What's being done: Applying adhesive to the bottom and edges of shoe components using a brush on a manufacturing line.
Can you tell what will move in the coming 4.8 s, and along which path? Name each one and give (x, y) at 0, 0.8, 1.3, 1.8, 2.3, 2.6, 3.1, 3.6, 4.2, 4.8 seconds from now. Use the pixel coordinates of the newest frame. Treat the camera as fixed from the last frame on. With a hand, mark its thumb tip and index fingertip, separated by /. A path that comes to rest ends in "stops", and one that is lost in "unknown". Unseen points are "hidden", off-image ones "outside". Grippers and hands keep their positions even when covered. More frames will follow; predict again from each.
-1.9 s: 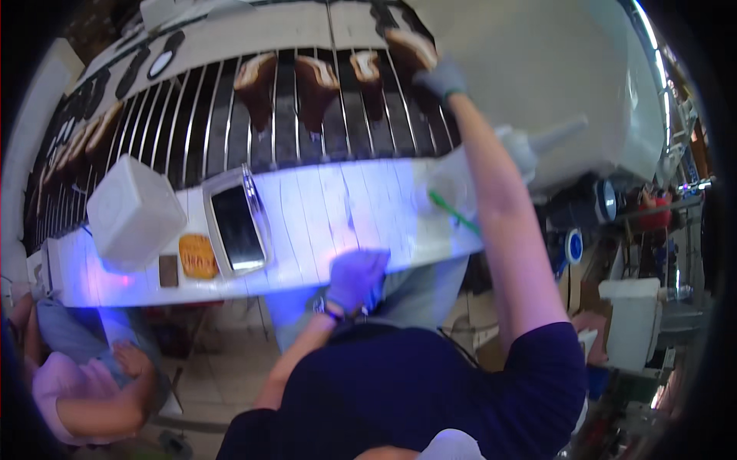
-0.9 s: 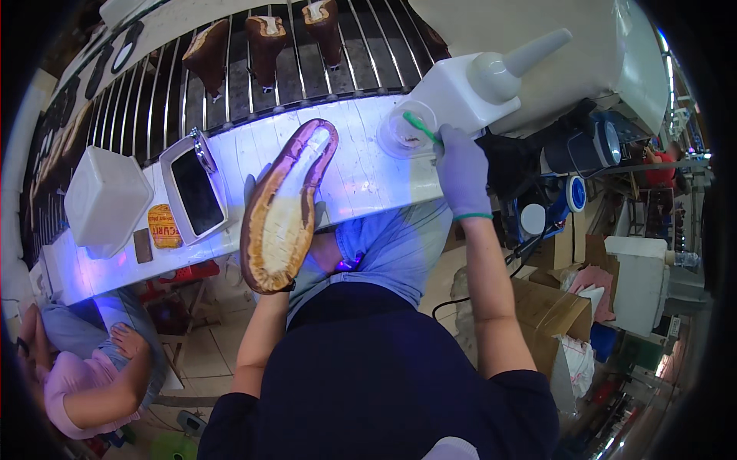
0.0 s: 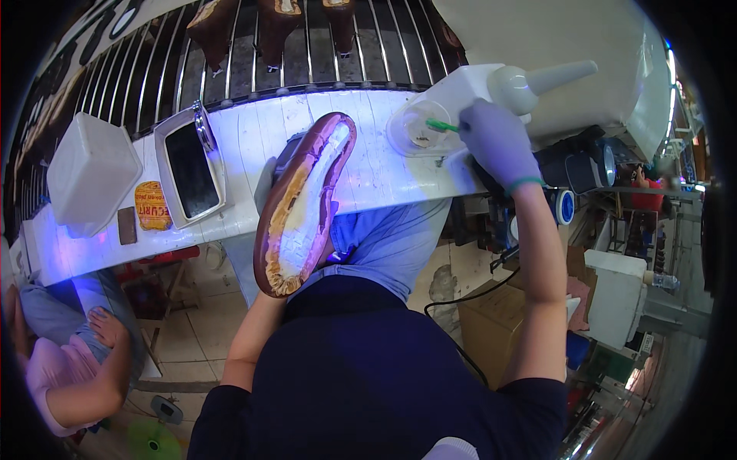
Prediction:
brown leather ankle boot: (303, 204) (297, 200) (301, 201) (307, 207) (243, 164) (267, 163) (257, 171) (256, 161) stops
green toothbrush: (449, 127) (450, 129) (428, 133) (447, 140) (430, 143) (462, 160) (462, 160) (462, 160) (435, 146) (455, 144)
cardboard piece covered in dried glue: hidden hidden hidden hidden hidden hidden hidden (344, 85) (360, 158) (350, 152)
left hand: (269, 205)/(290, 165) (266, 204)/(288, 169) (271, 198)/(294, 166) (266, 205)/(290, 176) (267, 177)/(248, 151) (264, 132)/(245, 112) (248, 139)/(220, 114) (258, 95)/(297, 76) (322, 126)/(325, 116) (313, 130)/(324, 130)
right hand: (463, 127)/(465, 123) (464, 147)/(466, 141) (436, 145)/(436, 144) (453, 157)/(453, 160) (439, 160)/(442, 154) outside unknown

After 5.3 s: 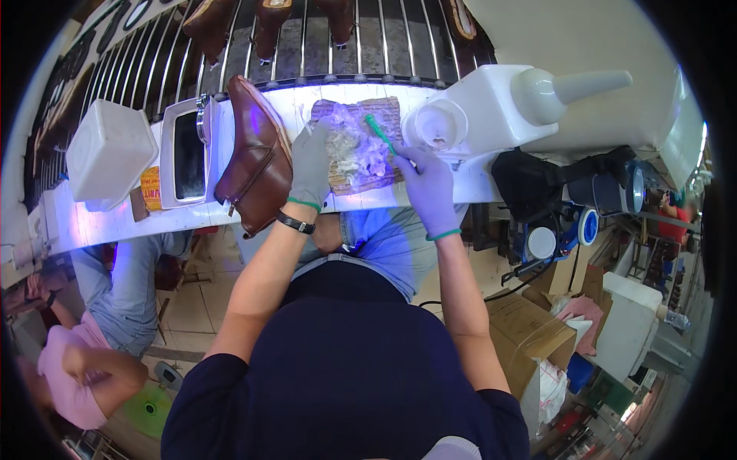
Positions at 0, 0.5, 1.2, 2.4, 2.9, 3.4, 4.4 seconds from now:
green toothbrush: (386, 140) (389, 172) (392, 187) (373, 178) (378, 191) (393, 199) (404, 144)
right hand: (401, 160)/(400, 145) (397, 192)/(397, 183) (400, 215)/(397, 198) (385, 194)/(384, 192) (391, 213)/(393, 213) (408, 213)/(405, 207) (415, 172)/(417, 159)

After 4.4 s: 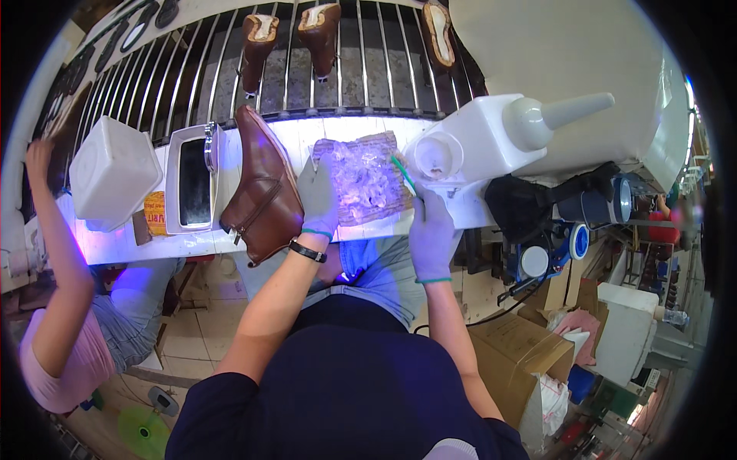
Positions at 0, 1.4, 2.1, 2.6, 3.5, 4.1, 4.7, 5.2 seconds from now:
green toothbrush: (405, 176) (412, 213) (409, 141) (385, 126) (446, 81) (370, 77) (343, 89) (403, 88)
cardboard piece covered in dried glue: (363, 178) (364, 170) (365, 142) (367, 140) (316, 120) (230, 112) (242, 118) (292, 114)
left hand: (323, 161)/(330, 157) (334, 153)/(333, 138) (353, 123)/(354, 97) (364, 125)/(367, 89) (277, 113)/(275, 92) (158, 144)/(161, 120) (168, 153)/(179, 127) (175, 155)/(233, 102)
right hand: (415, 201)/(416, 190) (423, 236)/(418, 229) (423, 162)/(420, 150) (392, 145)/(394, 136) (456, 113)/(453, 104) (374, 97)/(356, 94) (345, 113)/(342, 136) (393, 106)/(384, 125)

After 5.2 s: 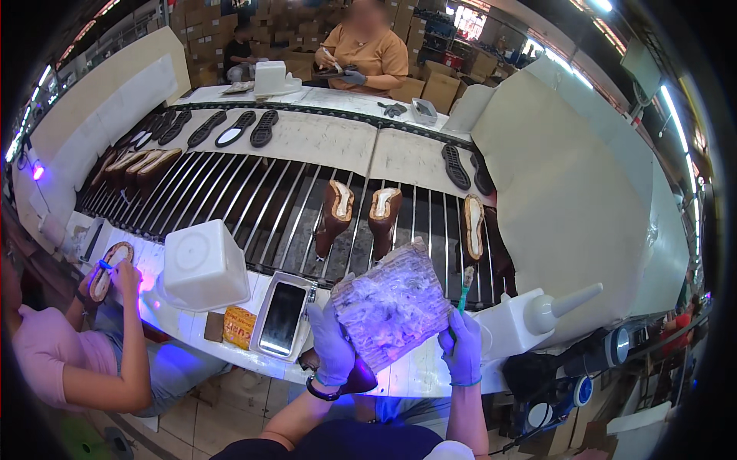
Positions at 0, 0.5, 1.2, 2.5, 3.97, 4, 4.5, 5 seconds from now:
green toothbrush: (463, 297) (492, 304) (493, 303) (460, 314) (463, 337) (462, 337) (442, 351) (458, 346)
cardboard piece covered in dried glue: (391, 306) (418, 307) (403, 303) (452, 334) (456, 331) (456, 330) (453, 327) (450, 328)
left hand: (302, 306)/(349, 281) (357, 335)/(376, 305) (372, 322)/(374, 307) (453, 337)/(456, 327) (450, 341)/(454, 331) (449, 341)/(453, 331) (448, 343)/(451, 334) (441, 331)/(444, 320)
right hand: (454, 310)/(446, 322) (476, 311)/(470, 323) (486, 324)/(482, 316) (460, 335)/(459, 329) (466, 349)/(458, 352) (465, 350)/(457, 352) (443, 362)/(442, 358) (464, 359)/(455, 360)

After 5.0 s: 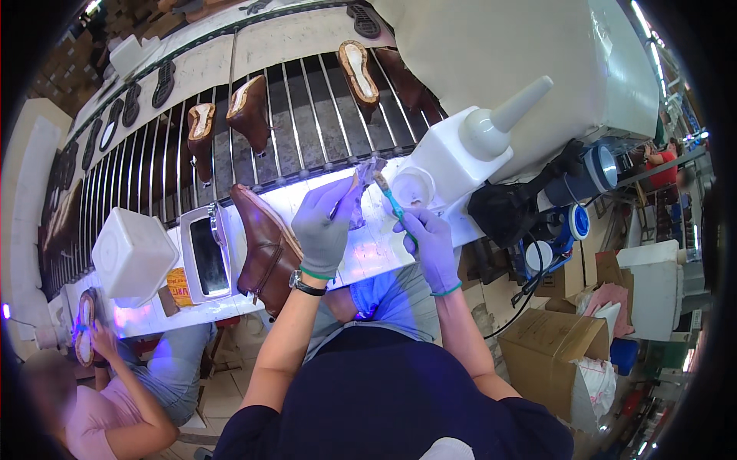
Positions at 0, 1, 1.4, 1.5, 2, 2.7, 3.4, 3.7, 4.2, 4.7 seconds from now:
green toothbrush: (394, 204) (378, 218) (398, 183) (392, 179) (443, 188) (440, 146) hidden hidden (631, 91) (466, 189)
cardboard piece covered in dried glue: (362, 186) (380, 180) (361, 190) (357, 191) (308, 180) (337, 162) hidden hidden hidden hidden
left hand: (352, 193)/(349, 179) (372, 196)/(372, 182) (350, 185)/(346, 172) (347, 187)/(343, 173) (247, 179)/(247, 166) (266, 169)/(266, 152) (179, 268)/(186, 249) (191, 263)/(198, 247) (239, 229)/(238, 239) (181, 264)/(219, 273)
right hand: (406, 217)/(397, 220) (391, 229)/(378, 235) (410, 206)/(404, 205) (404, 206)/(401, 198) (423, 199)/(419, 187) (423, 169)/(414, 190) unknown

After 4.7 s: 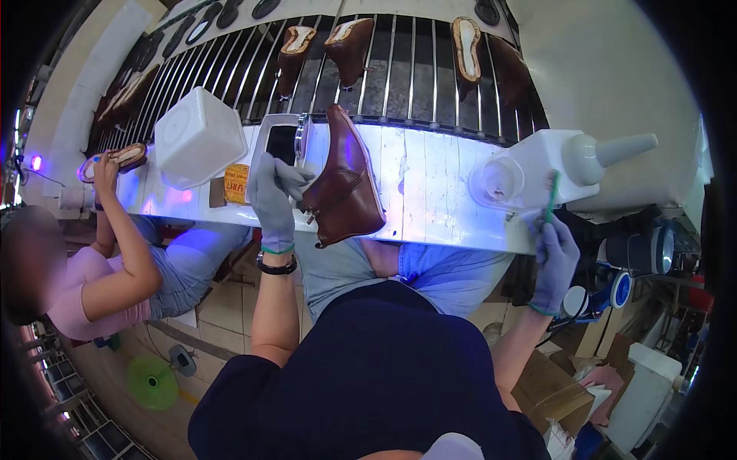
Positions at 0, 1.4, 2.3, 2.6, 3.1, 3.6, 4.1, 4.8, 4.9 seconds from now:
brown leather ankle boot: (343, 184) (377, 211) (394, 226) (393, 228) (401, 235) (400, 234) (391, 227) stops
green toothbrush: (550, 202) (507, 199) (420, 245) (436, 200) (454, 173) (444, 189) (416, 250) (425, 216) (409, 250)
left hand: (256, 155)/(292, 178) (358, 197)/(386, 181) (386, 228)/(407, 219) (384, 221)/(406, 214) (396, 230)/(395, 214) (418, 243)/(413, 214) (401, 231)/(402, 200) (416, 233)/(397, 188) (413, 240)/(401, 193)
right hand: (551, 224)/(548, 213) (511, 213)/(510, 211) (435, 259)/(434, 239) (446, 230)/(447, 216) (464, 197)/(464, 186) (457, 212)/(454, 204) (442, 258)/(441, 243) (443, 241)/(441, 224) (428, 265)/(424, 246)

